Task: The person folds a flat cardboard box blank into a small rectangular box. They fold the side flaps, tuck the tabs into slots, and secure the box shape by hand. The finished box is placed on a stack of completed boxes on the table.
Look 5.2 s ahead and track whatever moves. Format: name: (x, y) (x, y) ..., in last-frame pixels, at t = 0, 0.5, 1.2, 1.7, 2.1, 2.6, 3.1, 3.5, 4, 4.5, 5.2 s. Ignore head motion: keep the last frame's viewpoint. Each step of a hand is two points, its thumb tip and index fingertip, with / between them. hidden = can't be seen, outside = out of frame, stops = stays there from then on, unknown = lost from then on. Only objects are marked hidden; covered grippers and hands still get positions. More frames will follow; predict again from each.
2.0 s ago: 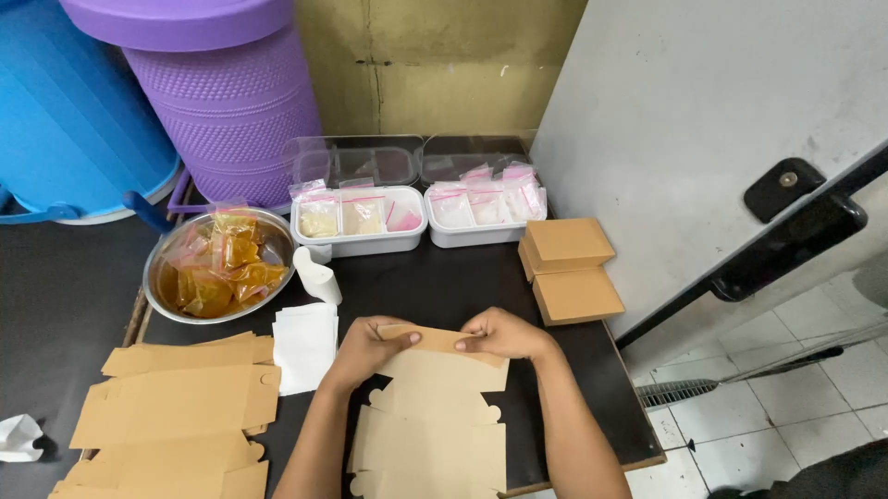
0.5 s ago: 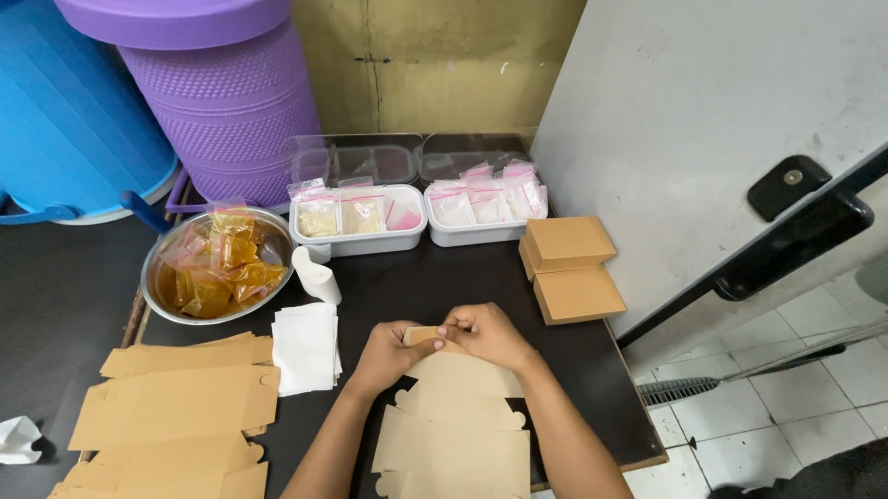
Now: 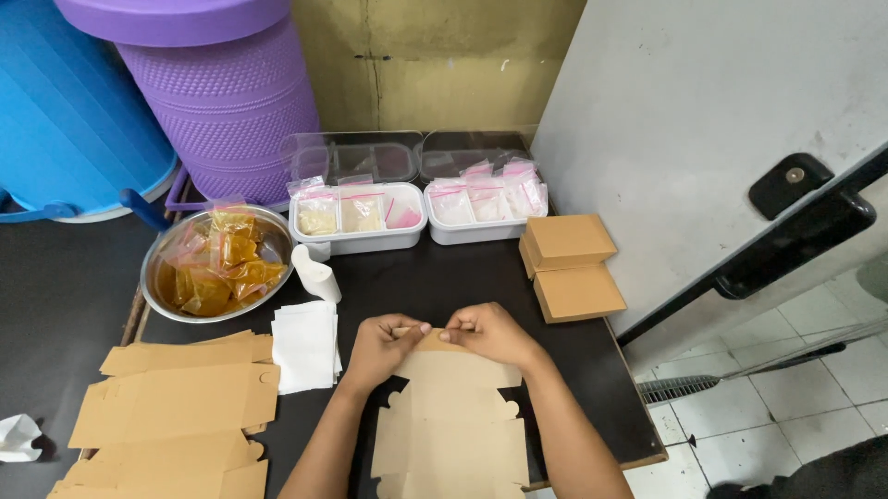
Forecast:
brown cardboard box blank: (450, 413) (445, 417) (439, 406) (439, 385) (431, 366) (427, 378) (429, 383) (431, 389) (431, 383) (432, 383) (433, 392)
left hand: (427, 330)/(428, 328) (421, 342)/(425, 337) (408, 338)/(412, 337) (398, 319)/(394, 303) (386, 300)/(382, 287) (390, 307)/(386, 309) (398, 307)/(396, 314) (395, 325)/(390, 329) (399, 305)/(392, 319) (393, 307)/(388, 318) (392, 315)/(386, 325)
right hand: (449, 338)/(448, 341) (453, 342)/(451, 349) (461, 330)/(459, 331) (478, 304)/(474, 300) (472, 305)/(471, 271) (465, 291)/(465, 292) (477, 293)/(468, 287) (465, 301)/(468, 303) (458, 300)/(460, 295) stops

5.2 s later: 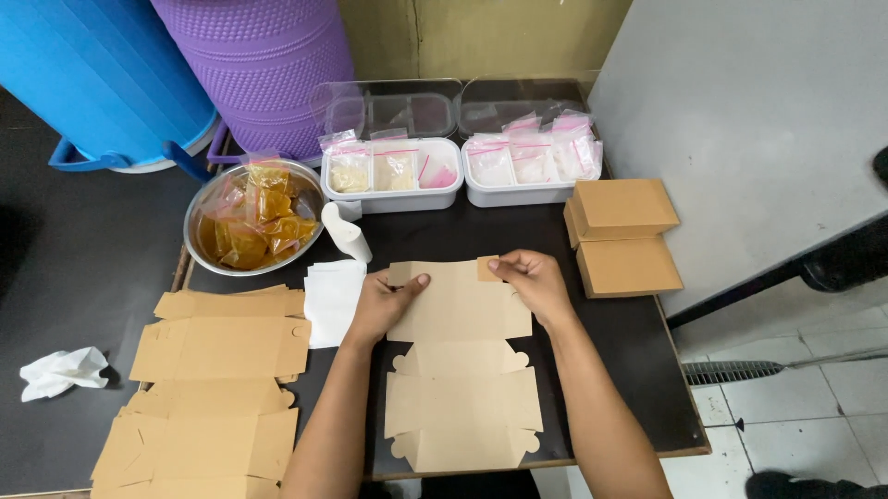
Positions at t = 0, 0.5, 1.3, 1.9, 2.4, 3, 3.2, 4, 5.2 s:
brown cardboard box blank: (459, 360) (459, 340) (459, 349) (457, 336) (453, 330) (458, 346) (460, 347) (462, 357) (461, 365)
left hand: (423, 280)/(416, 290) (412, 267)/(409, 274) (422, 268)/(417, 279) (408, 261)/(405, 275) (398, 258)/(398, 268) (414, 271)/(410, 279) (420, 267)/(416, 278) (431, 277)/(424, 288) (416, 270)/(420, 273)
right hand: (495, 265)/(495, 263) (527, 230)/(490, 251) (484, 268)/(485, 279) (482, 282)/(490, 297) (482, 293)/(483, 299) (485, 290)/(508, 307) (488, 282)/(512, 307) (480, 282)/(486, 253) (480, 283)/(482, 273)

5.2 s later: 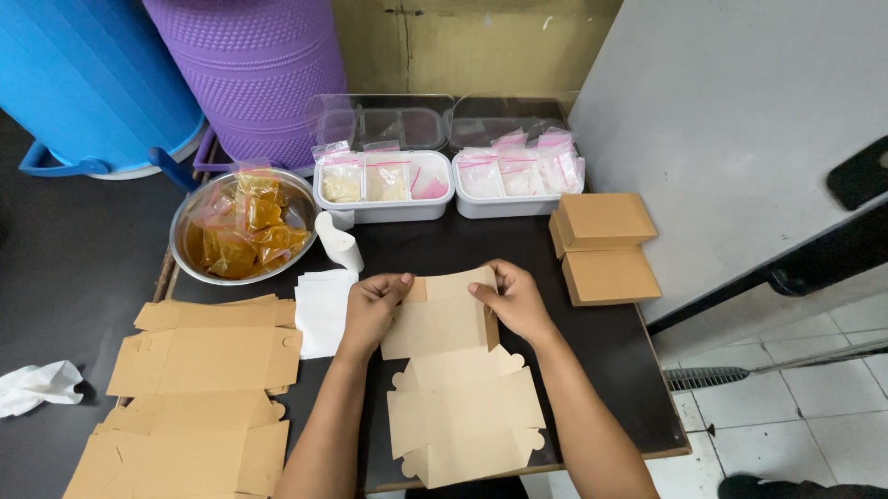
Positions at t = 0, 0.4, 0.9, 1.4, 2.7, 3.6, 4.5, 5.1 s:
brown cardboard box blank: (454, 370) (458, 360) (457, 357) (452, 365) (465, 357) (468, 343) (478, 339) (479, 331)
left hand: (408, 277)/(412, 280) (419, 278)/(419, 280) (423, 282)/(418, 276) (408, 279)/(408, 279) (430, 280)/(440, 296) (432, 290)/(439, 308) (444, 311)/(432, 332) (435, 305)/(446, 300)
right hand: (472, 290)/(474, 280) (481, 281)/(483, 271) (483, 278)/(487, 267) (475, 286)/(478, 275) (489, 269)/(498, 258) (498, 257)/(505, 259) (506, 256)/(514, 256) (518, 249)/(527, 248)

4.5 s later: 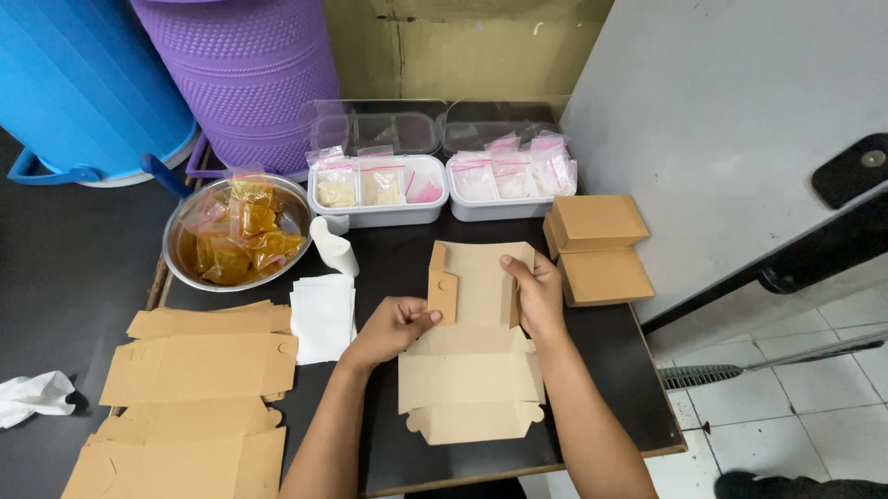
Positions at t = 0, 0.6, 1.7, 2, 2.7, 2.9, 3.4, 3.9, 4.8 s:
brown cardboard box blank: (473, 341) (475, 333) (480, 338) (482, 344) (477, 337) (477, 335) (472, 332) (450, 317) (448, 314)
left hand: (439, 314)/(427, 335) (430, 308)/(441, 303) (446, 337)/(443, 335) (447, 354)/(439, 352) (450, 340)/(438, 345) (443, 331)/(436, 343) (452, 328)/(446, 278) (420, 286)/(413, 268) (414, 283)/(406, 271)
right hand: (500, 258)/(507, 258) (512, 251)/(520, 249) (514, 252)/(523, 248) (507, 256)/(514, 252) (511, 256)/(515, 252) (515, 256)/(520, 253) (508, 252)/(511, 250) (525, 287)/(506, 235) (472, 300)/(479, 304)

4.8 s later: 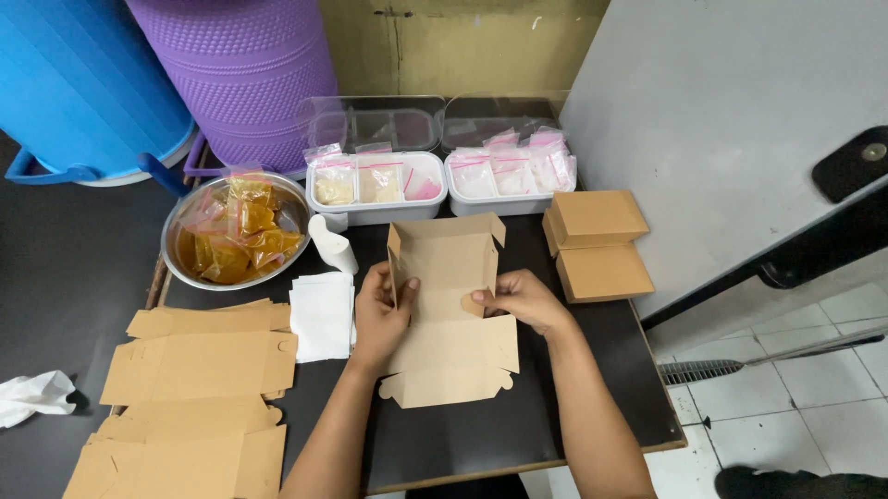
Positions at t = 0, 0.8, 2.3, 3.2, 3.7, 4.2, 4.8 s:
brown cardboard box blank: (447, 310) (435, 295) (419, 281) (424, 272) (417, 270) (418, 268) (427, 277)
left hand: (413, 280)/(404, 268) (395, 276)/(382, 265) (375, 258)/(363, 254) (390, 272)/(389, 281) (377, 272)/(376, 284) (379, 275)/(377, 283) (393, 277)/(391, 282)
right hand: (471, 297)/(478, 301) (464, 297)/(475, 293) (484, 268)/(469, 267) (470, 285)/(468, 288) (472, 298)/(473, 296) (473, 292)/(468, 292) (473, 286)/(470, 296)

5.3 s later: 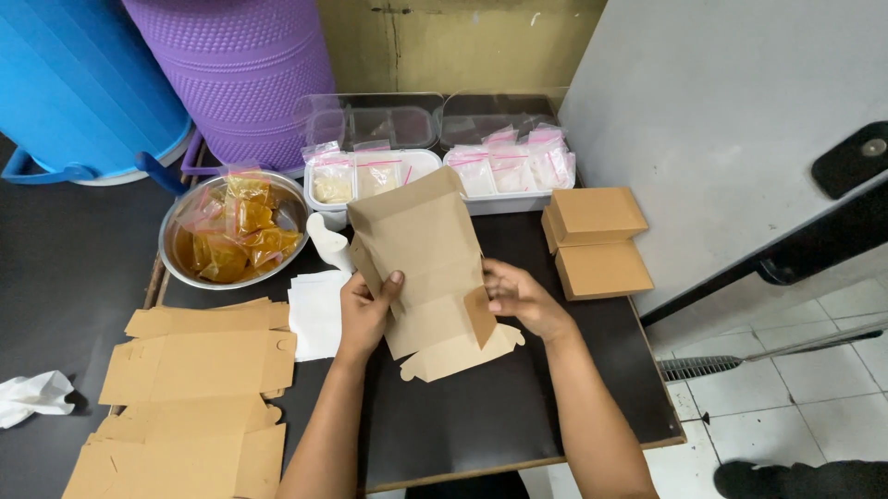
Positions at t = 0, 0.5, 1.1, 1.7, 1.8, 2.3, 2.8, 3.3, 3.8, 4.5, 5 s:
brown cardboard box blank: (431, 277) (458, 309) (489, 278) (483, 289) (481, 289) (488, 284) (493, 281) (497, 279) (493, 283) (486, 290) (515, 269)
left hand: (398, 274)/(396, 281) (431, 298)/(429, 284) (424, 303)/(443, 297) (450, 305)/(459, 311) (448, 304)/(458, 316) (448, 323)/(440, 340) (443, 325)/(449, 332) (445, 336)/(449, 329) (442, 331)/(444, 329) (448, 311)/(459, 313) (431, 310)/(463, 323)
right hand: (479, 308)/(465, 261) (486, 270)/(486, 250) (539, 237)/(533, 230) (523, 243)/(522, 230) (521, 243)/(520, 230) (531, 239)/(531, 228) (537, 240)/(535, 233) (538, 234)/(528, 232) (535, 238)/(529, 234) (525, 243)/(523, 232) (576, 225)/(550, 221)

